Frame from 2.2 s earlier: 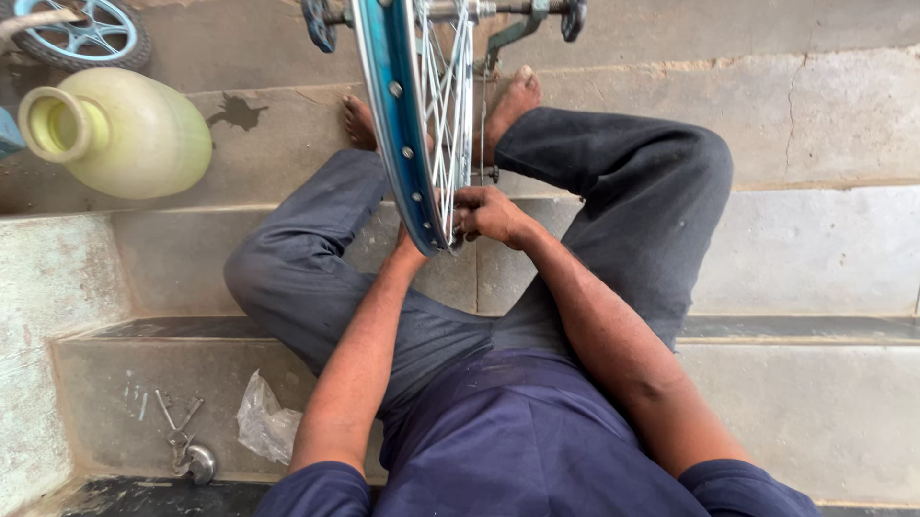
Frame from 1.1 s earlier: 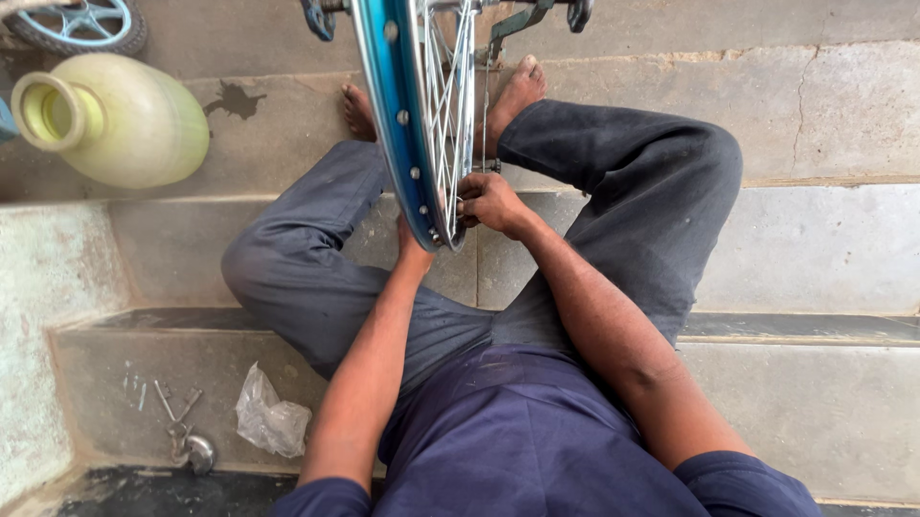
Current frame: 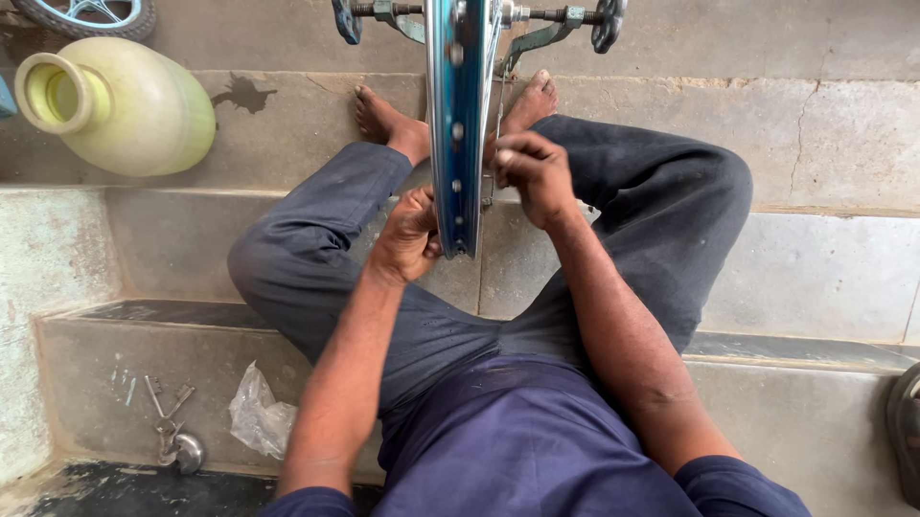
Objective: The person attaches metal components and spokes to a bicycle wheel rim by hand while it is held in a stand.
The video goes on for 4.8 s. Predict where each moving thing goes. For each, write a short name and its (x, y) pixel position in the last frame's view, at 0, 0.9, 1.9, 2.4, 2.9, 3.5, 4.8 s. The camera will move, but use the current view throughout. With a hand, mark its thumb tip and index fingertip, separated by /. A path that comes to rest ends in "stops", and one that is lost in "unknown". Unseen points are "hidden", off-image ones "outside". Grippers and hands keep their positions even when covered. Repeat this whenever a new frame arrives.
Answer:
blue spoked bicycle wheel rim: (460, 115) (469, 97) (458, 89) (447, 85) (446, 113) (437, 118) (452, 123)
small round metal spoke wrench: (503, 158) (500, 176) (482, 203) (473, 218) (479, 212) (479, 212) (514, 166)
left hand: (441, 207)/(462, 209) (497, 214)/(476, 198) (466, 223)/(468, 212) (468, 229)/(455, 220) (461, 174)/(462, 177) (476, 147)/(475, 140) (446, 221)/(465, 223)
right hand: (502, 150)/(497, 146) (496, 168)/(497, 164) (476, 199)/(466, 188) (478, 235)/(471, 209) (483, 206)/(478, 190) (478, 211)/(475, 197) (516, 151)/(514, 150)

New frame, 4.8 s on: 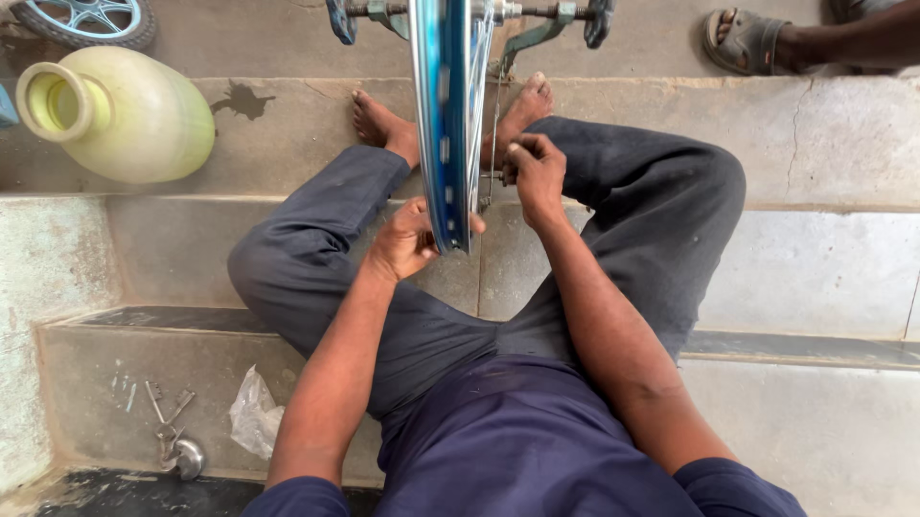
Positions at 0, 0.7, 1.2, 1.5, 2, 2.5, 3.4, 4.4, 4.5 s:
blue spoked bicycle wheel rim: (450, 115) (450, 116) (440, 120) (460, 111) (490, 109) (455, 113) (439, 110) (456, 115) (460, 121)
small round metal spoke wrench: (510, 161) (501, 178) hidden hidden hidden hidden hidden hidden hidden
left hand: (445, 212)/(464, 215) (478, 215)/(457, 211) (480, 215)/(462, 215) (488, 219)/(488, 209) (458, 226)/(477, 220) (469, 214)/(463, 210) (458, 200)/(451, 191) (450, 226)/(464, 222) (461, 237)/(463, 225)
right hand: (512, 146)/(510, 145) (506, 177)/(500, 168) (494, 187)/(494, 175) (496, 178)/(495, 170) (505, 194)/(501, 187) (471, 228)/(466, 216) (469, 206)/(460, 203) stops

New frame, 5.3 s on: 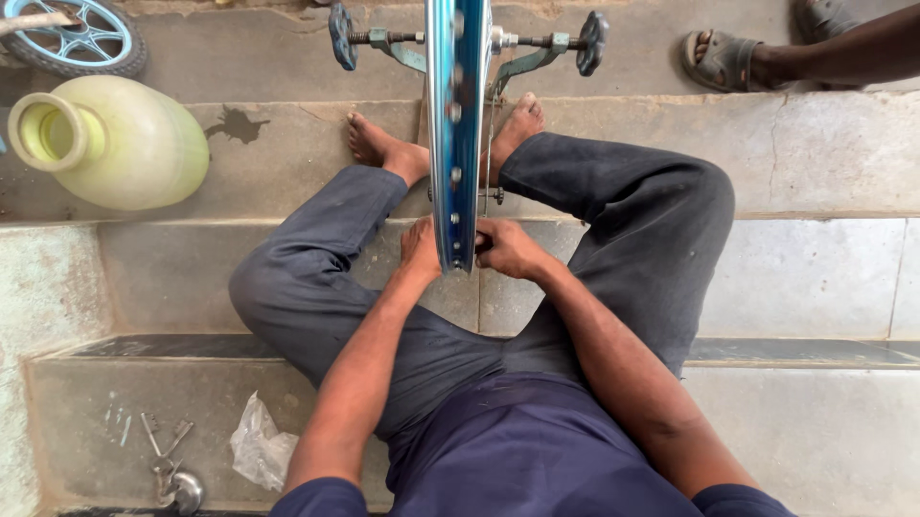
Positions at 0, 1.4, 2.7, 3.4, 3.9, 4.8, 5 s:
blue spoked bicycle wheel rim: (457, 126) (458, 136) (451, 141) (456, 140) (451, 138) (439, 142) (439, 142)
small round metal spoke wrench: hidden (513, 188) (506, 187) (503, 189) (501, 193) (475, 243) (489, 212)
left hand: (479, 237)/(453, 225) (408, 203)/(409, 214) (454, 283)/(450, 279) (455, 241)/(440, 253) (456, 275)/(454, 273) (478, 238)/(463, 229) (479, 244)/(462, 218)
right hand: (481, 260)/(477, 248) (516, 186)/(518, 171) (510, 184)/(509, 172) (506, 185)/(504, 174) (505, 189)/(503, 178) (487, 243)/(465, 223) (506, 224)/(484, 204)

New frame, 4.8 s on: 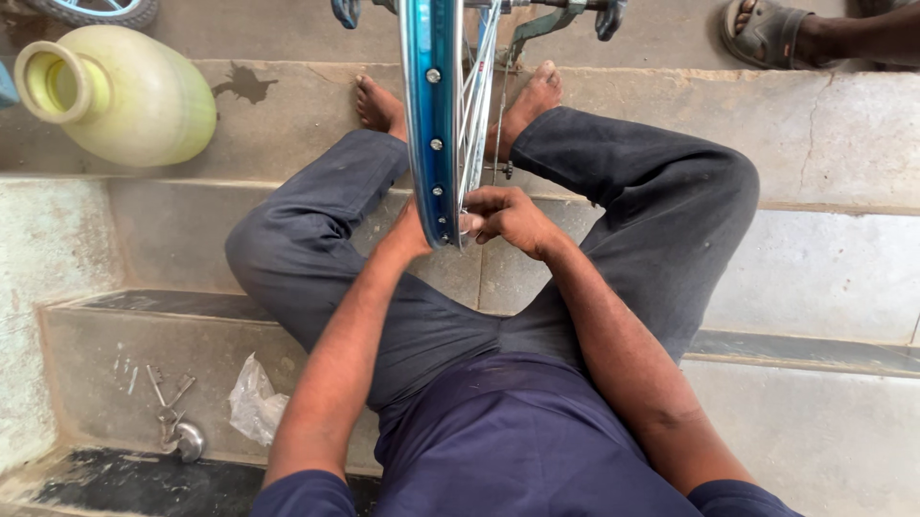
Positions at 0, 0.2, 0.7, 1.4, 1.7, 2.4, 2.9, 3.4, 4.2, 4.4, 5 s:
blue spoked bicycle wheel rim: (441, 115) (441, 115) (450, 60) (445, 16) (442, 25) (449, 24) (451, 12) (451, 21) (469, 26) stops
small round metal spoke wrench: (471, 223) (488, 191) (473, 134) hidden hidden hidden hidden outside outside hidden hidden
left hand: (475, 218)/(460, 208) (474, 224)/(460, 197) (393, 169)/(414, 157) outside outside outside outside outside outside outside outside
right hand: (484, 224)/(463, 202) (505, 205)/(484, 182) (462, 129)/(456, 111) outside outside (444, 6)/outside (446, 1)/outside outside outside (478, 57)/(474, 24) (479, 65)/(465, 17)

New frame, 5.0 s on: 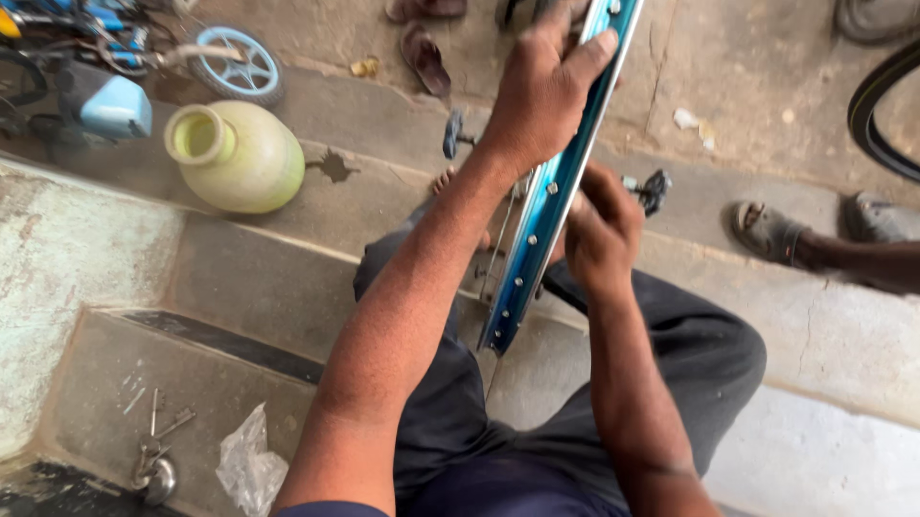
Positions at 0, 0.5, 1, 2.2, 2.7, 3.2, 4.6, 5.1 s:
blue spoked bicycle wheel rim: (558, 172) (559, 172) (554, 173) (555, 162) (558, 169) (563, 154) stops
left hand: (605, 34)/(608, 17) (613, 25)/(614, 42) (601, 18)/(606, 40) (595, 32)/(598, 25) (602, 40)/(602, 44) (600, 28)/(598, 32) (588, 51)/(593, 59) (549, 84)/(568, 104)
right hand: (572, 198)/(567, 165) (570, 187)/(568, 160) (576, 197)/(573, 176) (559, 207)/(534, 184) (544, 173)/(572, 196) (576, 195)/(547, 167) (547, 224)/(557, 177) (580, 208)/(591, 170)

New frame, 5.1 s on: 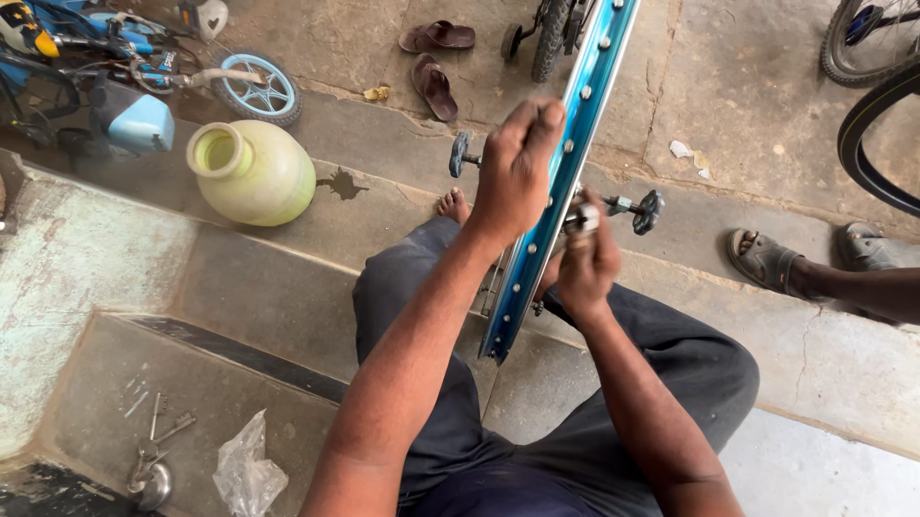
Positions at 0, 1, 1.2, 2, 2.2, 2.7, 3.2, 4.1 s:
small round metal spoke wrench: (584, 217) hidden hidden hidden hidden (581, 197) hidden hidden
left hand: (552, 108)/(568, 129) (544, 185)/(545, 160) (540, 174)/(547, 155) (552, 173)/(543, 160) (553, 180)/(541, 159) (554, 171)/(535, 144) (555, 163)/(529, 132) (530, 162)/(531, 141)
right hand: (579, 225)/(588, 190) (557, 209)/(568, 162) (542, 203)/(550, 172) (574, 179)/(555, 157) (551, 209)/(555, 163) (551, 157)/(579, 182) (576, 190)/(551, 146) (540, 182)/(542, 165)

